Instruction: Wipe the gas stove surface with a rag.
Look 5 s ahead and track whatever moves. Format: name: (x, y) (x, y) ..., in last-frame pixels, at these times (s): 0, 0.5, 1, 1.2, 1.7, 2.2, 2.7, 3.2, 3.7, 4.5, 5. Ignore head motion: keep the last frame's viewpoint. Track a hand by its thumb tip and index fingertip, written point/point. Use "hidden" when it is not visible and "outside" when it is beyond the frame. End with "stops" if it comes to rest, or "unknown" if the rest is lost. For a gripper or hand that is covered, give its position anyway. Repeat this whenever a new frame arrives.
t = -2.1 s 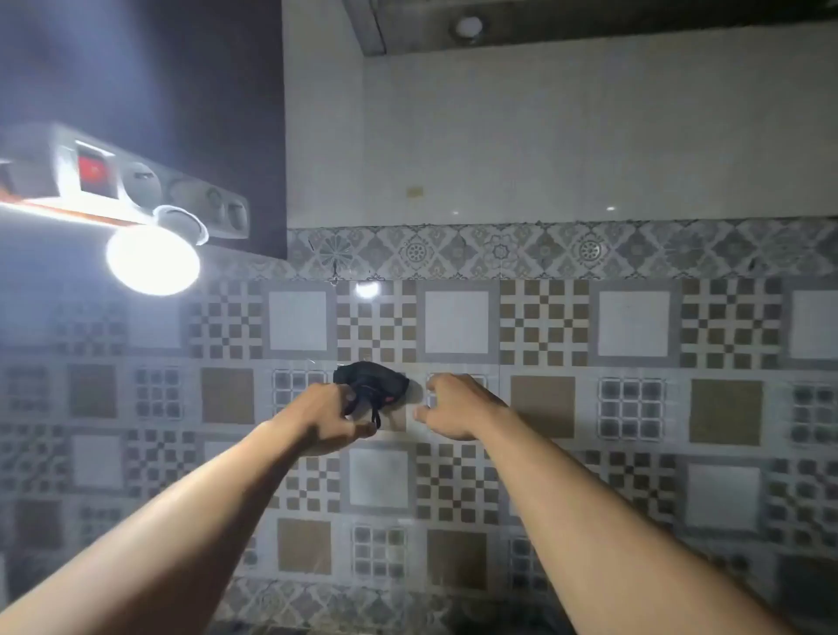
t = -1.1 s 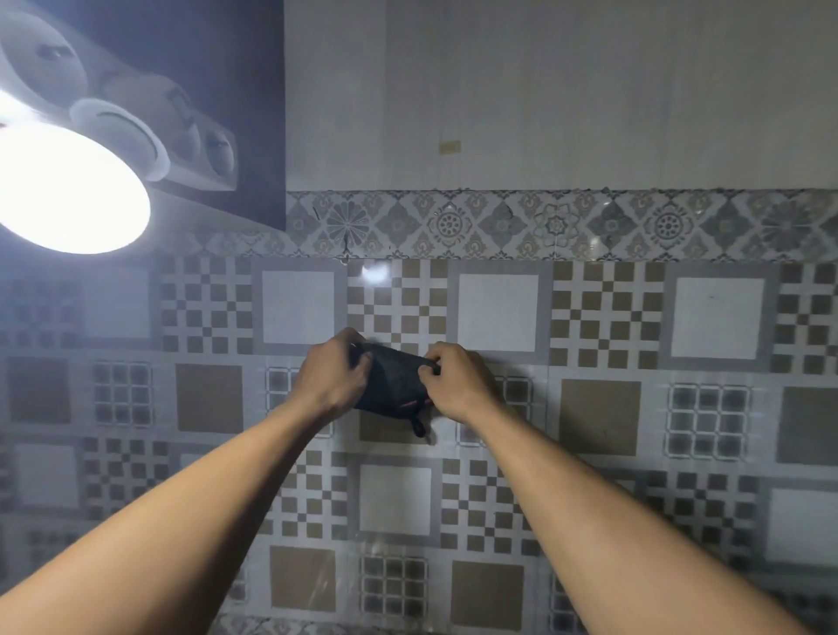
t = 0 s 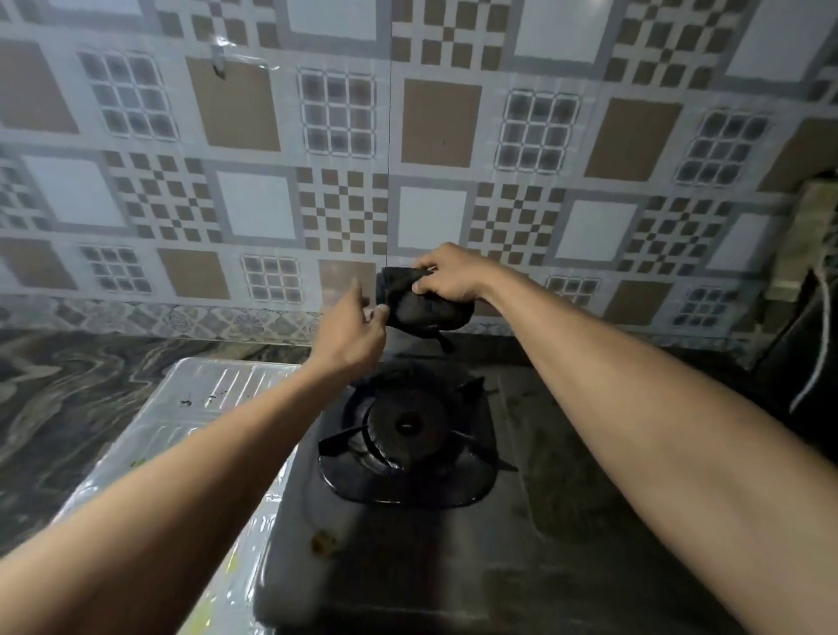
black rag with loop: (422, 301) (369, 318) (356, 350) (366, 348) (420, 340) (503, 352) (557, 349) (588, 379) (539, 393) (583, 408) (639, 457)
left hand: (385, 305)/(370, 293) (442, 415)/(412, 365) (435, 411)/(391, 365) (438, 413)/(405, 363) (449, 394)/(409, 353) (460, 385)/(410, 345) (471, 389)/(416, 345) (482, 402)/(418, 345) (472, 399)/(417, 348) (487, 413)/(463, 365) (490, 416)/(465, 365)
right hand: (416, 288)/(414, 289) (378, 315)/(360, 307) (352, 350)/(333, 344) (367, 345)/(343, 338) (418, 341)/(395, 330) (496, 350)/(478, 331) (557, 349)/(555, 330) (585, 381)/(588, 359) (516, 397)/(501, 374) (566, 408)/(572, 381) (618, 446)/(630, 420)

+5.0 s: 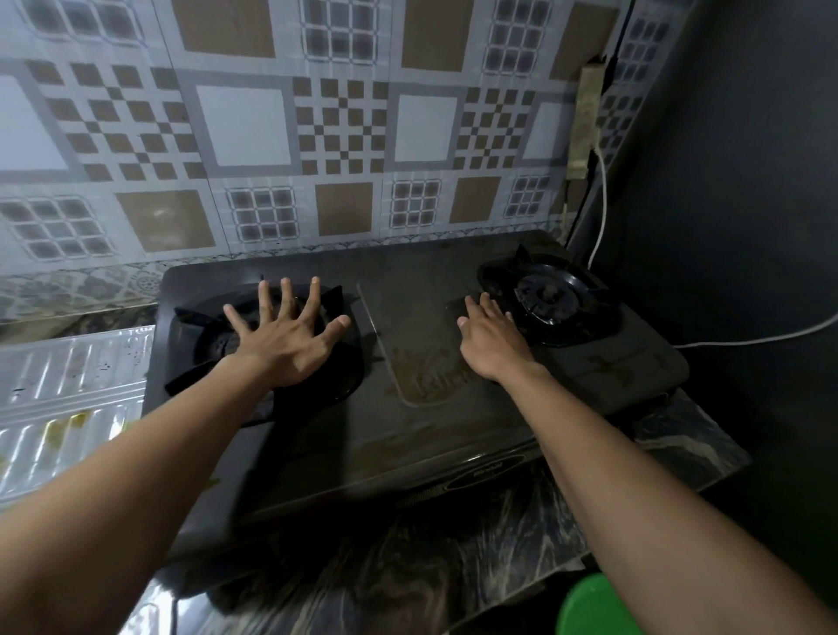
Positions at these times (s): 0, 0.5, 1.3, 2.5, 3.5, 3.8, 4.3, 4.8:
black rag with loop: (482, 322) (398, 362) (498, 345) (524, 394) (611, 376) (639, 364) (649, 334) (629, 306)
left hand: (347, 316)/(317, 276) (344, 317)/(317, 280) (363, 332)/(346, 295) (462, 341)/(449, 304) (481, 349)/(454, 305) (477, 351)/(451, 306) (482, 351)/(443, 307) (489, 347)/(451, 304)
right hand: (465, 317)/(473, 295) (378, 368)/(372, 337) (483, 342)/(485, 316) (504, 394)/(498, 358) (589, 370)/(589, 347) (621, 360)/(626, 339) (653, 326)/(646, 312) (612, 288)/(600, 276)

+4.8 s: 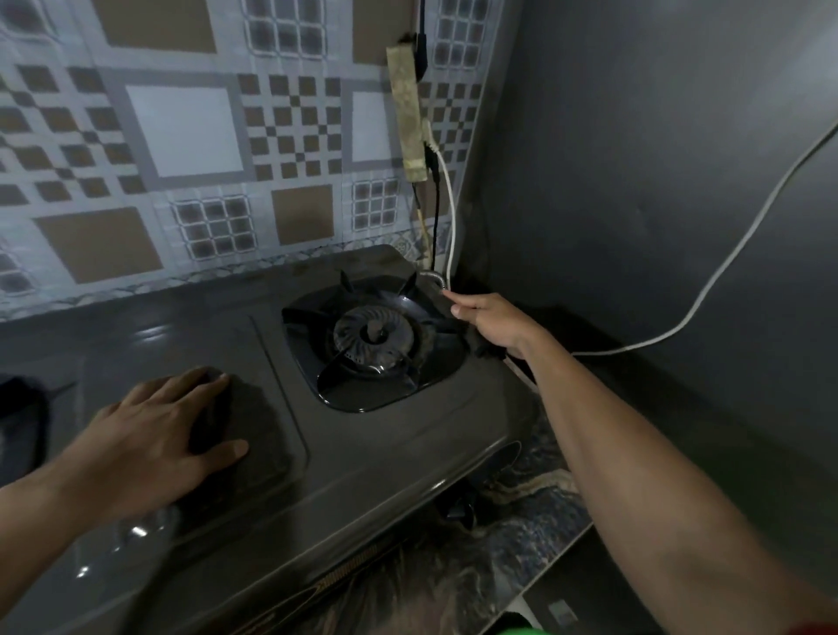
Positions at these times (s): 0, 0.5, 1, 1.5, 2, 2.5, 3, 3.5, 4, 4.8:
black rag with loop: (477, 330) (433, 275) (401, 255) (381, 255) (280, 269) (211, 290) (127, 336) (12, 582) outside outside
left hand: (240, 443)/(229, 367) (236, 423)/(218, 349) (229, 411)/(208, 342) (198, 402)/(178, 341) (199, 405)/(179, 344) (196, 403)/(175, 343) outside outside outside outside
right hand: (453, 311)/(442, 296) (404, 268)/(396, 253) (386, 259)/(385, 249) (372, 258)/(366, 242) (290, 275)/(263, 260) (213, 295)/(196, 269) (130, 319)/(76, 325) outside/(11, 543) outside outside

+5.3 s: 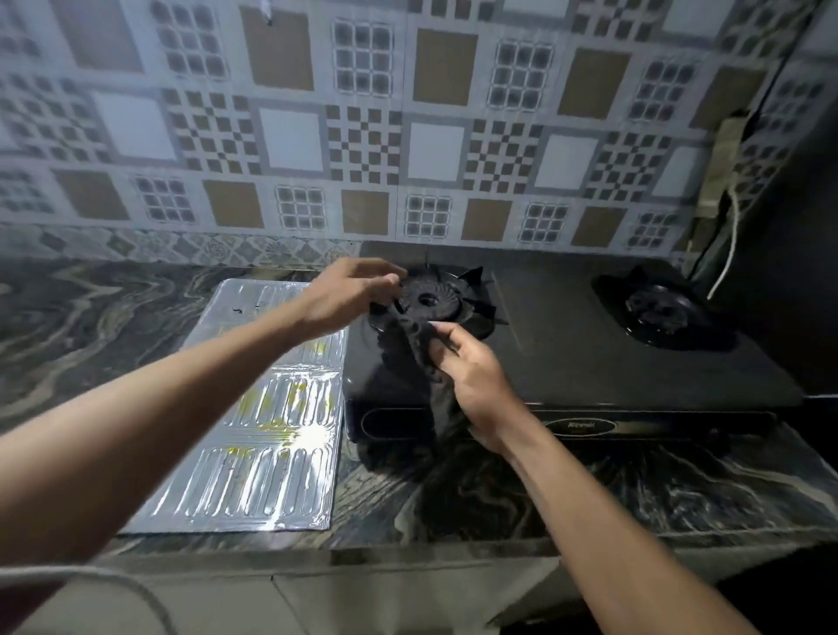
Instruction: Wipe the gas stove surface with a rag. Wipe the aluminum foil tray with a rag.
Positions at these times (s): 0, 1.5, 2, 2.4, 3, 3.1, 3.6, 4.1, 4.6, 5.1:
black rag with loop: (422, 338) (236, 283) (209, 292) (247, 304) (247, 310) (249, 307) (225, 307) (246, 289) (272, 289) (298, 290)
left hand: (394, 280)/(407, 280) (209, 242)/(213, 233) (202, 272)/(201, 274) (228, 310)/(219, 308) (208, 314)/(218, 277) (206, 317)/(221, 283) (205, 315)/(220, 283) (206, 319)/(220, 283) stops
right hand: (427, 343)/(415, 333) (239, 280)/(253, 254) (221, 298)/(229, 285) (251, 288)/(267, 276) (234, 298)/(248, 280) (231, 308)/(248, 291) (212, 309)/(223, 295) (232, 293)/(243, 279) (260, 290)/(273, 284) (284, 293)/(298, 281)

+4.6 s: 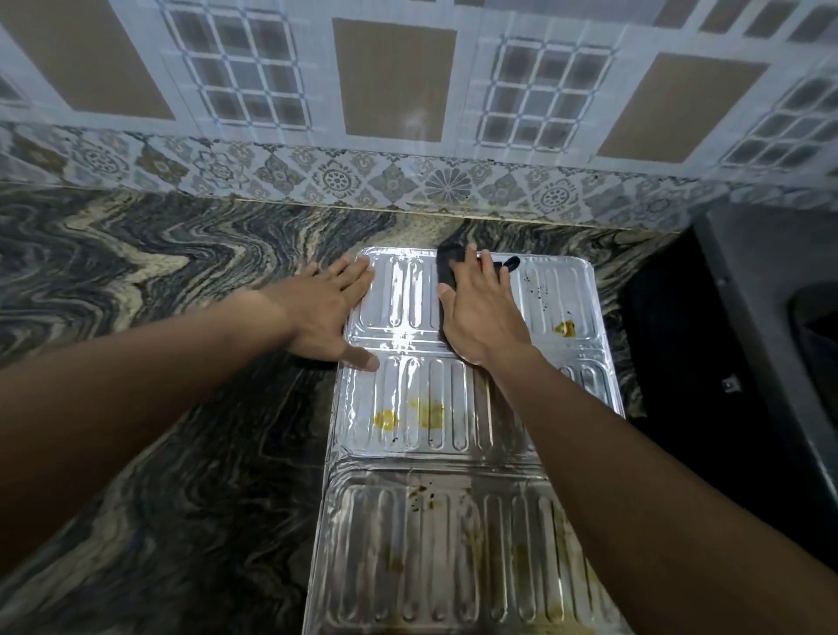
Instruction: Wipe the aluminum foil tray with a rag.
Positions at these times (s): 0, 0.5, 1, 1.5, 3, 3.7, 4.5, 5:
black rag with loop: (461, 275) (505, 278) (564, 332) (551, 364) (579, 442) (416, 507) (617, 554) (361, 627)
left hand: (379, 362)/(373, 262) (382, 370)/(376, 264) (382, 371)/(375, 263) (360, 438)/(375, 305) (348, 465)/(370, 310) (348, 519)/(362, 349) (352, 506)/(376, 381) (350, 516)/(370, 402)
right hand: (447, 282)/(455, 261) (487, 287)/(499, 256) (546, 339)/(565, 311) (536, 368)/(553, 335) (564, 455)/(578, 412) (389, 544)/(380, 480) (598, 572)/(611, 514) outside/(335, 595)

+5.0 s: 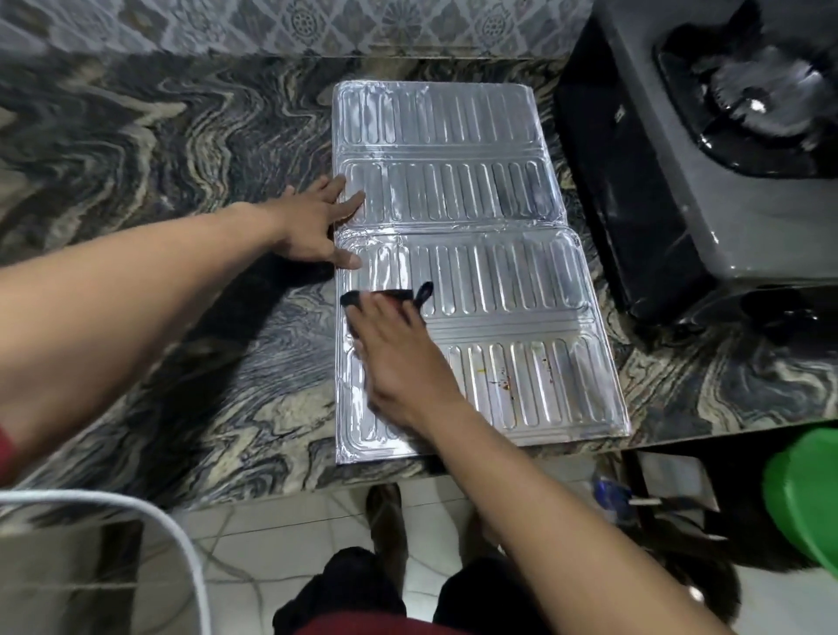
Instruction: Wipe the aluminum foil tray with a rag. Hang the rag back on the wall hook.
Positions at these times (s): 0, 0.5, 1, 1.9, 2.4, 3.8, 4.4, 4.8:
black rag with loop: (380, 312) (537, 313) (556, 359) (535, 359) (555, 376) outside outside outside
left hand: (360, 264)/(362, 190) (372, 266)/(389, 201) (380, 301)/(384, 216) (374, 298)/(377, 212) (472, 336)/(506, 285) outside unknown
right hand: (367, 341)/(358, 296) (522, 330)/(525, 291) (529, 379)/(542, 338) (525, 383)/(512, 342) (549, 431)/(556, 386) outside unknown

